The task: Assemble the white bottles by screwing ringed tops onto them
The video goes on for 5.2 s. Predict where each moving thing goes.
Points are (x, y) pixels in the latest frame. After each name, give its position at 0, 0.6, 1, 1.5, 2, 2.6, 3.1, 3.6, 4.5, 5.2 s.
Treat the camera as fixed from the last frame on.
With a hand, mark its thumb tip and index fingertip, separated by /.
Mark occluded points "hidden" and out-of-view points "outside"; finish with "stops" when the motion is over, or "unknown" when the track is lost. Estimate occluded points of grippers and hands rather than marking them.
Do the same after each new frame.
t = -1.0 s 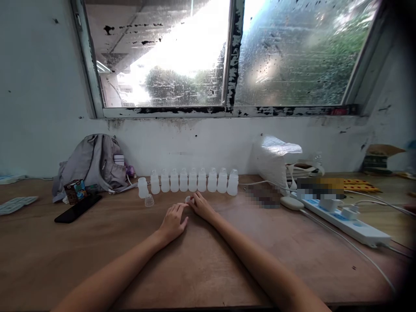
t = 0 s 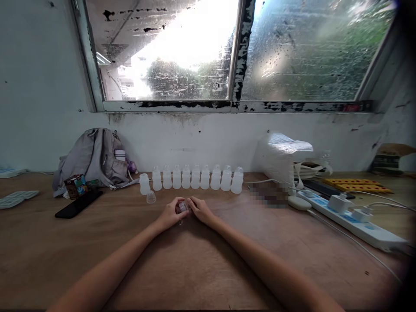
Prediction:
white plastic screw ring: (183, 206) (179, 210) (177, 217) (178, 212) (178, 218) (181, 206) (181, 207) (182, 204) (196, 191) (189, 200)
clear silicone nipple: (180, 223) (180, 223) (180, 223) (180, 223) (179, 222) (185, 207) (186, 207) (187, 204) (201, 191) (194, 199)
white baby bottle body: (144, 184) (144, 184) (144, 184) (144, 184) (144, 184) (144, 184) (144, 184) (144, 184) (180, 199) (179, 203)
left hand: (188, 211)/(186, 200) (179, 216)/(183, 206) (176, 223)/(181, 212) (180, 217)/(183, 208) (177, 228)/(183, 215) (184, 213)/(184, 202) (183, 213)/(181, 205) (183, 209)/(182, 199) (177, 196)/(174, 185) (184, 208)/(181, 199)
right hand: (188, 199)/(189, 207) (189, 199)/(187, 204) (188, 201)/(186, 202) (178, 207)/(179, 209) (176, 217)/(177, 216) (187, 207)/(184, 208) (190, 206)/(187, 211) (190, 204)/(189, 207) (202, 192)/(201, 193) (195, 196)/(196, 198)

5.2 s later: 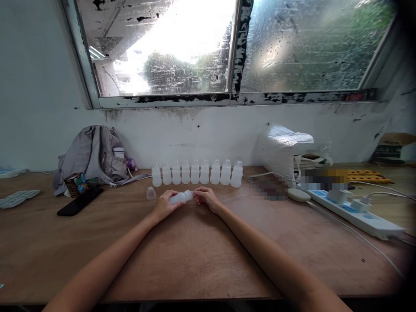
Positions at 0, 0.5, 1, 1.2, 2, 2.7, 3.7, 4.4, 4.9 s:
white plastic screw ring: (188, 196) (189, 198) (191, 190) (191, 188) (191, 187) (175, 192) (172, 201) (172, 189) (148, 172)
clear silicone nipple: (193, 194) (194, 196) (193, 192) (193, 190) (192, 182) (170, 190) hidden hidden hidden
white baby bottle body: (178, 199) (179, 201) (183, 204) (184, 201) (191, 200) (187, 195) (186, 205) (184, 195) (154, 181)
clear dome cap: (151, 193) (151, 193) (151, 193) (151, 193) (151, 193) (161, 192) (167, 199) (168, 188) (147, 170)
left hand: (183, 203)/(180, 195) (184, 205)/(182, 196) (182, 193)/(190, 200) (190, 200)/(191, 200) (176, 197)/(174, 186) (157, 182)/(162, 187) (166, 189)/(170, 198) (168, 188)/(171, 189) (157, 179)/(151, 174)
right hand: (194, 192)/(195, 193) (194, 190)/(198, 197) (193, 184)/(187, 187) (188, 183)/(187, 189) (182, 190)/(185, 185) (186, 200)/(188, 190) (186, 212)/(185, 202) (184, 202)/(184, 191) (185, 201)/(183, 193)

